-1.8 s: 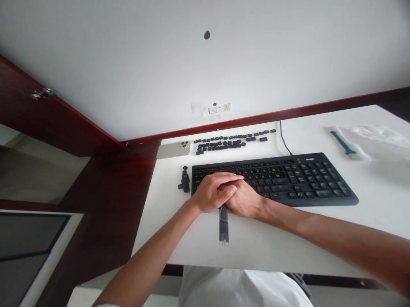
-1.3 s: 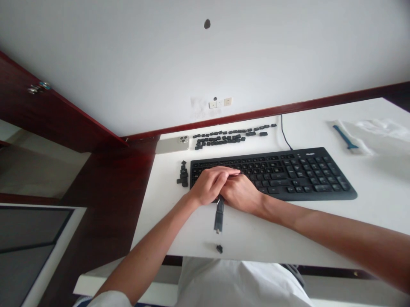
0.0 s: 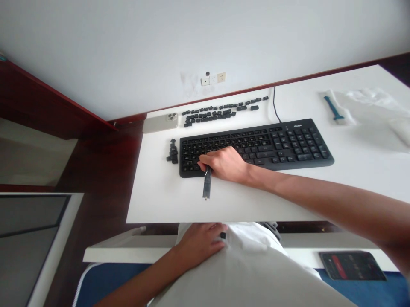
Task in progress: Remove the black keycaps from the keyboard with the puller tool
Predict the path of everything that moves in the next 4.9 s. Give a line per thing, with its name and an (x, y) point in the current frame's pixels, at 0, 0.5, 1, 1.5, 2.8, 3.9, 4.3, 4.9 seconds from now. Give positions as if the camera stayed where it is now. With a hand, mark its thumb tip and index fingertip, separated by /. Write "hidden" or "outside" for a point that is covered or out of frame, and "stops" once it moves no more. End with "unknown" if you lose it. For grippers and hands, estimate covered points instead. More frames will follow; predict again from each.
black keycap puller tool: (208, 182) (208, 181) (207, 185) (207, 184) (208, 184) (244, 109) (239, 114) (234, 115)
small black keycap: (223, 235) (230, 224) (197, 128) (196, 128) hidden hidden hidden hidden
left hand: (224, 244)/(228, 231) (230, 227)/(239, 218) (197, 130)/(199, 125) (197, 130)/(198, 122) (195, 126)/(196, 126) (205, 141)/(204, 147) (214, 143)/(212, 147) (203, 134)/(203, 138)
right hand: (208, 165)/(205, 167) (207, 165)/(205, 167) (204, 165)/(206, 167) (204, 166)/(205, 167) (205, 166)/(206, 168) (215, 114)/(227, 129) (211, 117)/(217, 134) (215, 110)/(211, 126)

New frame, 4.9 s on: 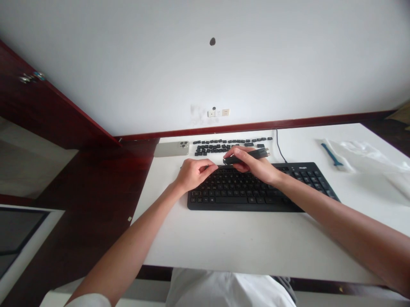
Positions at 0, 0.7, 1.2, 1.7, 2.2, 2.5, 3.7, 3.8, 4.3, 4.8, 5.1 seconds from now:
black keycap puller tool: (250, 155) (224, 170) (225, 158) (224, 159) (219, 165) (218, 165) (227, 167) (227, 167) (226, 172) (227, 171) (228, 167)
left hand: (217, 167)/(215, 170) (207, 155)/(205, 160) (223, 170)/(222, 167) (220, 168)/(219, 162) (214, 161)/(217, 156) (216, 167)/(215, 158) (219, 170)/(219, 164) (220, 169)/(220, 163) (219, 167)/(220, 164) (221, 169)/(222, 165) (222, 171)/(223, 163)
right hand: (233, 149)/(226, 161) (229, 160)/(219, 151) (229, 159)/(227, 155) (227, 163)/(230, 156) (242, 171)/(226, 176) (236, 170)/(225, 173) (224, 173)/(220, 166) (225, 173)/(219, 166) (225, 177)/(222, 173) (224, 178)/(222, 172) (227, 171)/(223, 166)

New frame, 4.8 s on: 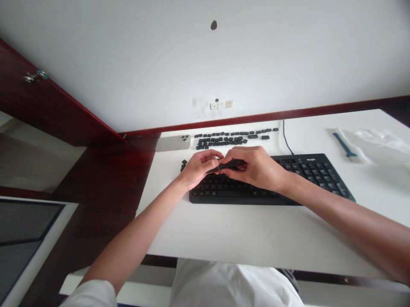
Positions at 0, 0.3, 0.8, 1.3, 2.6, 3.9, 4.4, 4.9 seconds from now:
black keycap puller tool: (228, 165) (229, 159) (229, 160) (230, 158) (226, 154) (226, 173) (232, 151) (243, 161)
left hand: (222, 162)/(223, 158) (222, 165)/(225, 156) (222, 160)/(222, 158) (222, 159)/(222, 158) (217, 155)/(216, 149) (207, 150)/(213, 148) (210, 146)/(213, 150) (219, 153)/(222, 156)
right hand: (225, 171)/(222, 165) (228, 164)/(224, 159) (226, 167)/(222, 154) (225, 167)/(228, 156) (241, 154)/(237, 152) (223, 168)/(224, 176) (237, 150)/(223, 143) (225, 162)/(220, 154)

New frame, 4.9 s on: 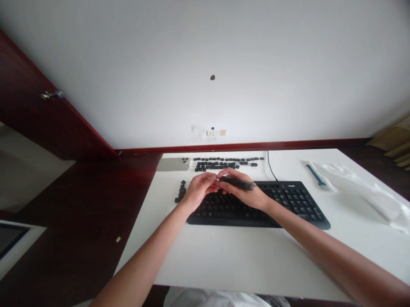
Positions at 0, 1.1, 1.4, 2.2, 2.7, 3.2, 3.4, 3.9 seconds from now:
black keycap puller tool: (236, 183) (245, 188) (243, 191) (241, 193) (242, 194) (238, 190) stops
left hand: (217, 176)/(218, 179) (217, 202)/(216, 201) (218, 203)/(216, 202) (216, 202)/(216, 202) (213, 199)/(217, 195) (213, 201)/(218, 200) (213, 199)/(217, 200) (222, 182)/(229, 182)
right hand: (222, 184)/(218, 177) (227, 189)/(223, 188) (226, 194)/(222, 194) (225, 199)/(219, 200) (225, 200)/(223, 201) (220, 194)/(222, 202) stops

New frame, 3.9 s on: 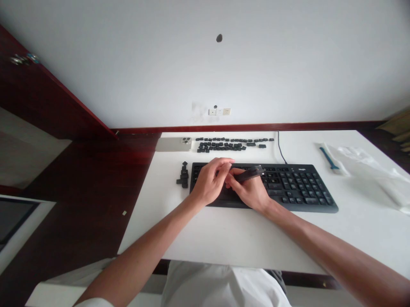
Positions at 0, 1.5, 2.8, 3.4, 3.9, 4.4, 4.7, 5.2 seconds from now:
black keycap puller tool: (247, 174) (251, 181) (238, 178) (227, 182) (235, 170) (239, 169) (240, 169) (229, 173)
left hand: (230, 164)/(237, 164) (229, 170)/(240, 176) (220, 184)/(223, 183) (219, 184)/(221, 182) (221, 186)/(223, 178) (225, 186)/(225, 184) stops
right hand: (227, 175)/(228, 185) (235, 172)/(228, 177) (235, 175)/(233, 179) (235, 178)/(234, 183) (225, 172)/(229, 179) (226, 172)/(234, 186) (225, 174)/(232, 188) (221, 176)/(233, 187)

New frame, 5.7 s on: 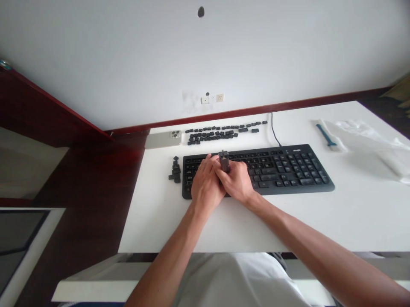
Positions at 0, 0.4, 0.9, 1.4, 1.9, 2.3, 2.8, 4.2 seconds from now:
black keycap puller tool: (224, 162) (229, 166) (247, 153) (228, 161) (224, 161) (221, 166) (219, 177) (218, 161)
left hand: (225, 172)/(227, 163) (222, 172)/(224, 158) (215, 175)/(218, 166) (214, 177)/(216, 173) (213, 172)/(215, 174) (212, 173)/(214, 174) (206, 176)/(215, 169) (205, 179)/(215, 171)
right hand: (217, 166)/(226, 176) (219, 167)/(228, 178) (231, 152)/(240, 169) (219, 162)/(228, 172) (220, 164)/(224, 169) (226, 168)/(219, 168) (230, 171)/(219, 171) (219, 170)/(223, 178)

